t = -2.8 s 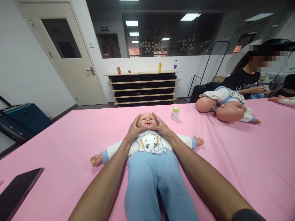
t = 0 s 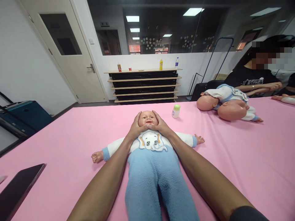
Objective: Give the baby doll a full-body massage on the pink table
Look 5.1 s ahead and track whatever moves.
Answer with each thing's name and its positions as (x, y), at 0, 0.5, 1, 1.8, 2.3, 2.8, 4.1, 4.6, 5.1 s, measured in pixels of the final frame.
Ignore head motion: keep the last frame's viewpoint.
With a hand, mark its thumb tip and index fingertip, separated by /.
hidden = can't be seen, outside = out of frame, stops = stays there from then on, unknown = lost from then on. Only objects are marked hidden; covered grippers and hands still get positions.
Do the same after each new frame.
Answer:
baby doll in blue and white elephant outfit: (153, 160) (154, 160) (154, 160) (154, 162) (154, 165) (155, 167) (156, 165) (154, 165) (156, 175)
left hand: (148, 125)/(141, 112) (144, 119)/(142, 112) (147, 124)/(141, 112) (138, 120)/(140, 117) (132, 141)/(131, 143) (107, 160)/(108, 155) (99, 152)/(97, 152) (104, 141)/(110, 138) (136, 144)/(142, 133)
right hand: (151, 125)/(154, 111) (156, 117)/(154, 111) (153, 124)/(154, 111) (157, 117)/(154, 114) (168, 137)/(169, 140) (196, 145)/(194, 144) (205, 141)/(206, 133) unknown

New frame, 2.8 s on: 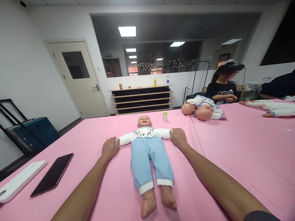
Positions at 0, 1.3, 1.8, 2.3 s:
left hand: (119, 142)/(118, 141) (114, 138)/(112, 138) (117, 130)/(120, 129) (136, 129)/(140, 126)
right hand: (172, 131)/(173, 132) (177, 128)/(180, 125) unknown

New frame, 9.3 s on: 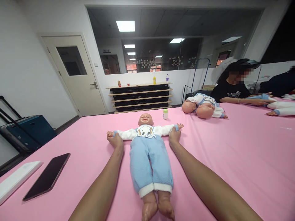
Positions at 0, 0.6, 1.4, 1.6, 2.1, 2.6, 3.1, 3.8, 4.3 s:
right hand: (175, 127)/(177, 127) (159, 120)/(163, 115) (162, 120)/(165, 115) (169, 132)/(173, 130) (172, 148)/(174, 148) (164, 115)/(166, 113) (159, 122)/(160, 123) (178, 145)/(179, 146) (174, 131)/(176, 130)

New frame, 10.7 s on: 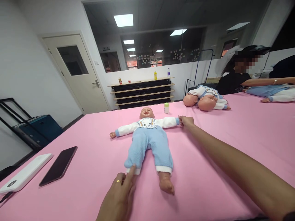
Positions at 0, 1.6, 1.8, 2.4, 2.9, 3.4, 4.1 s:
left hand: (129, 185)/(133, 170) (121, 176)/(117, 182) (121, 176)/(119, 181) (156, 135)/(153, 136) (122, 170)/(119, 174) (125, 150)/(122, 150) (134, 145)/(129, 149)
right hand: (178, 117)/(180, 118) (175, 116)/(178, 118) (177, 119)/(180, 121) (139, 122)/(141, 120) (173, 111)/(175, 115) (165, 106)/(167, 109) (159, 107)/(162, 110)

